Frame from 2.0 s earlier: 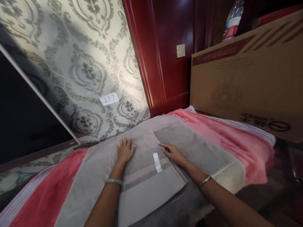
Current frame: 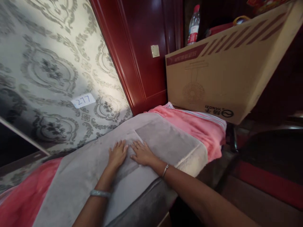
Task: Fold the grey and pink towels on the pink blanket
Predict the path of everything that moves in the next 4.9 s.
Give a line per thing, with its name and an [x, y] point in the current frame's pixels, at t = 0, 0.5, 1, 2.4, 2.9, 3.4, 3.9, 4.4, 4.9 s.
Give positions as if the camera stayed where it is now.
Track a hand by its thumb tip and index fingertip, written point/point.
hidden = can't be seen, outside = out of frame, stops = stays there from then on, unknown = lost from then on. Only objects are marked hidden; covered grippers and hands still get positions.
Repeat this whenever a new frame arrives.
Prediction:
grey towel with pale striped border: [144, 158] [144, 158] [145, 156] [135, 163] [134, 162] [135, 163] [132, 164] stops
left hand: [126, 147]/[125, 141] [130, 152]/[127, 144] [130, 151]/[127, 145] [107, 151]/[113, 147] [120, 156]/[120, 147] [120, 156]/[119, 145] [120, 157]/[118, 146] [119, 159]/[117, 147] [133, 144]/[132, 138]
right hand: [129, 157]/[130, 145] [171, 155]/[165, 149] [200, 150]/[199, 146] [137, 190]/[123, 181] [143, 187]/[126, 179] [142, 190]/[127, 181] [141, 180]/[134, 165] [135, 181]/[129, 167] [134, 188]/[126, 174]

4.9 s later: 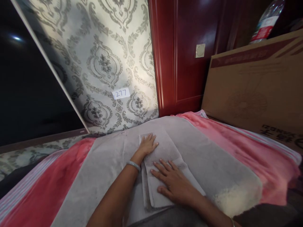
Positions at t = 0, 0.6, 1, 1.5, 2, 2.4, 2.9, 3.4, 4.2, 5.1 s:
grey towel with pale striped border: [159, 167] [159, 167] [159, 167] [159, 167] [159, 167] [159, 167] [159, 167] [157, 168] [156, 166] [136, 170]
left hand: [157, 144]/[157, 137] [151, 138]/[147, 133] [155, 156]/[156, 146] [155, 166]/[156, 154] [163, 198]/[163, 174] [162, 210]/[161, 181] [161, 214]/[160, 182] [159, 211]/[161, 193] [150, 194]/[159, 184] [119, 97]/[114, 100]
right hand: [157, 190]/[149, 172] [159, 190]/[151, 171] [160, 188]/[153, 172] [167, 202]/[158, 183] [177, 184]/[169, 169] [176, 185]/[170, 169] [179, 184]/[174, 169] [186, 176]/[183, 158] [193, 177]/[182, 158] [184, 177]/[177, 169]

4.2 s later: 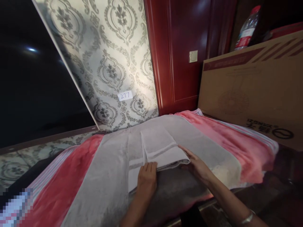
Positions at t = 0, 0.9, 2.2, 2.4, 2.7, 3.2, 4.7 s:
grey towel with pale striped border: [155, 151] [139, 149] [150, 166] [151, 167] [151, 166] [151, 167] [149, 165]
left hand: [150, 171]/[157, 165] [128, 98]/[124, 100] [128, 147]/[126, 150] [128, 147]/[126, 150] [127, 145]/[128, 151] [127, 147]/[127, 151] [126, 147]/[126, 150]
right hand: [183, 158]/[176, 145] [172, 150]/[169, 149] [160, 137]/[161, 140] [162, 139]/[162, 139] [163, 135]/[163, 141] [164, 137]/[163, 140] [151, 142]/[153, 136]

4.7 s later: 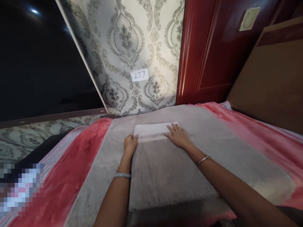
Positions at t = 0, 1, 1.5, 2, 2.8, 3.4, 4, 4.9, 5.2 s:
grey towel with pale striped border: [165, 163] [167, 160] stops
left hand: [136, 136]/[135, 139] [136, 134]/[135, 135] [136, 143]/[133, 139] [137, 147]/[131, 139] [140, 163]/[130, 150] [143, 176]/[140, 162] [175, 187]/[177, 179] [143, 163]/[144, 154] [139, 160]/[137, 150]
right hand: [165, 134]/[167, 127] [165, 133]/[167, 127] [174, 130]/[174, 127] [191, 150]/[190, 151] [202, 160]/[198, 151] [211, 172]/[205, 159] [229, 206]/[220, 203] [175, 198]/[169, 195] [176, 197]/[167, 197]

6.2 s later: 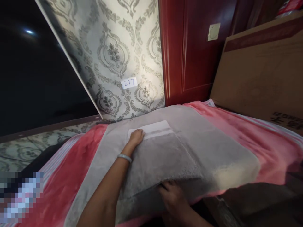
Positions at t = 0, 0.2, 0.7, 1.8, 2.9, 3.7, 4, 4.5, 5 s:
grey towel with pale striped border: [157, 156] [158, 155] [160, 155] [162, 152] [155, 155] stops
left hand: [143, 133]/[144, 132] [145, 129]/[144, 128] [147, 126]/[147, 127] [149, 125]/[148, 125] [156, 179]/[157, 164] [133, 172]/[128, 162] [132, 171]/[130, 161] [137, 165]/[135, 154] [158, 172]/[153, 157]
right hand: [163, 187]/[153, 187] [162, 188]/[152, 187] [161, 186]/[154, 188] [161, 189]/[155, 190] [195, 179]/[186, 164] [187, 153]/[186, 146] [184, 155]/[184, 143] [176, 155]/[174, 141] [161, 168]/[159, 153]

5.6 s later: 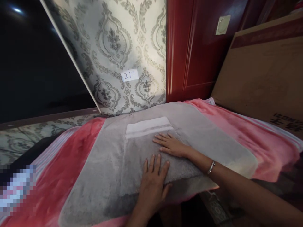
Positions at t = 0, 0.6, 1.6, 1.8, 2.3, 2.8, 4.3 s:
left hand: [168, 185]/[169, 163] [167, 184]/[173, 166] [141, 139]/[141, 132] [137, 133]/[134, 128] [142, 128]/[141, 124] [142, 129]/[138, 125] [133, 135]/[131, 131]
right hand: [158, 150]/[152, 142] [155, 139]/[151, 131] [137, 174]/[130, 160] [137, 174]/[130, 159] [150, 134]/[147, 127] [155, 127]/[156, 123] [158, 126]/[158, 122]

